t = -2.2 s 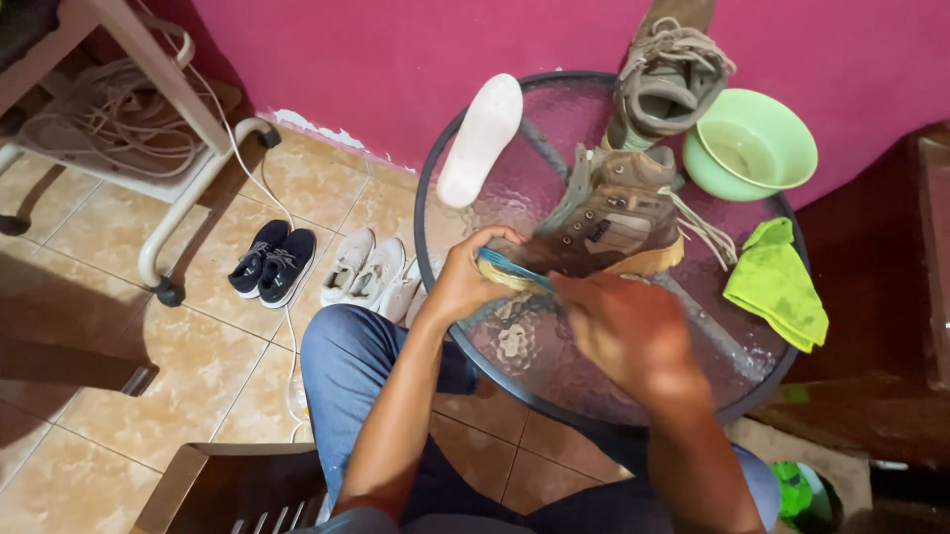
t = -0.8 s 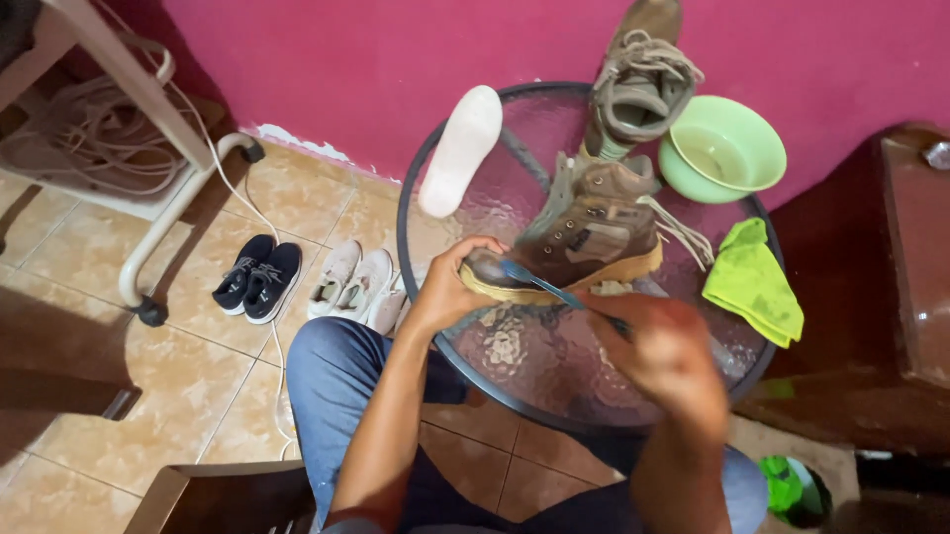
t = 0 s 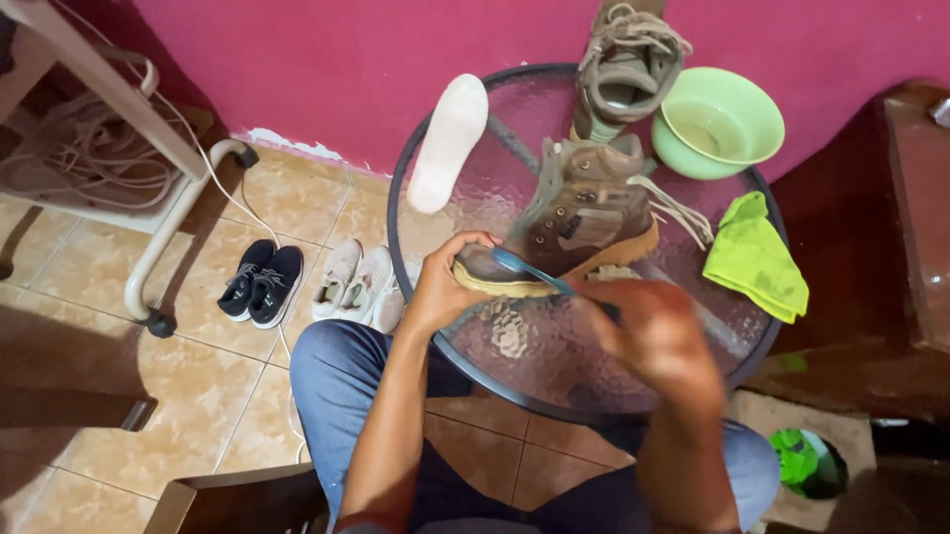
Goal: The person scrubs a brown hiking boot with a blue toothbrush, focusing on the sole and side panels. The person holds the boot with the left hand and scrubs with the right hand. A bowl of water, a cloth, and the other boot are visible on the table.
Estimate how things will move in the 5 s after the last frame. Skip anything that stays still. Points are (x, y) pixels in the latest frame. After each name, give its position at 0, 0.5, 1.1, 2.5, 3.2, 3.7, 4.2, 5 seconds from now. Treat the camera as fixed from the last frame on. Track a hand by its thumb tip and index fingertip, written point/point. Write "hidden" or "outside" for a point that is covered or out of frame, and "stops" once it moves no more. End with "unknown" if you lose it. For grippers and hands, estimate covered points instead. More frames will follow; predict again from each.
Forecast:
blue toothbrush: (555, 283) (537, 276) (604, 293) (572, 306) (594, 290) (590, 288) (580, 292) (589, 297)
left hand: (509, 296)/(493, 243) (509, 293)/(491, 244) (506, 292)/(488, 245) (515, 284)/(496, 233) (510, 279)/(495, 225) stops
right hand: (576, 306)/(569, 289) (562, 297)/(549, 284) (625, 316)/(615, 301) (578, 332)/(579, 319) (591, 318)/(596, 305) (593, 313)/(595, 299) (588, 325)/(587, 305) (602, 324)/(606, 307)

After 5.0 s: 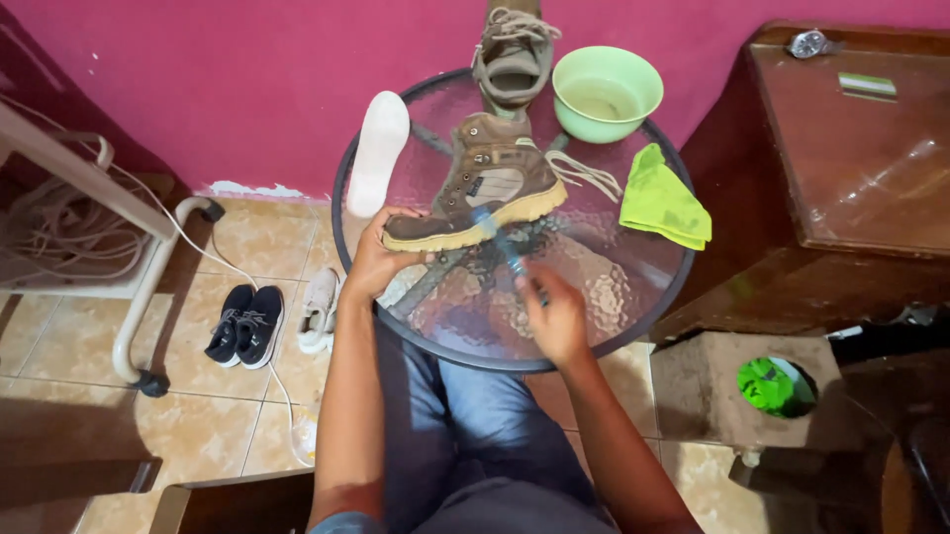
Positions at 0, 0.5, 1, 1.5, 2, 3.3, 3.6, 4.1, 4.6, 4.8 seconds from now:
blue toothbrush: (514, 260) (534, 242) (538, 241) (542, 241) (545, 239) (540, 247) (517, 258) (542, 261) (532, 260) (530, 254)
left hand: (437, 259)/(415, 214) (433, 257)/(414, 211) (430, 258)/(417, 213) (434, 263)/(418, 219) (437, 262)/(416, 216) (438, 262)/(417, 217) (436, 262)/(416, 215) (446, 273)/(422, 222) (435, 250)/(401, 199) (434, 244)/(400, 197)
right hand: (529, 280)/(529, 265) (537, 266)/(539, 253) (540, 263)/(543, 254) (543, 266)/(545, 254) (548, 275)/(548, 260) (544, 268)/(545, 255) (519, 278)/(519, 267) (543, 283)/(547, 269) (550, 286)/(544, 265) (543, 282)/(543, 262)

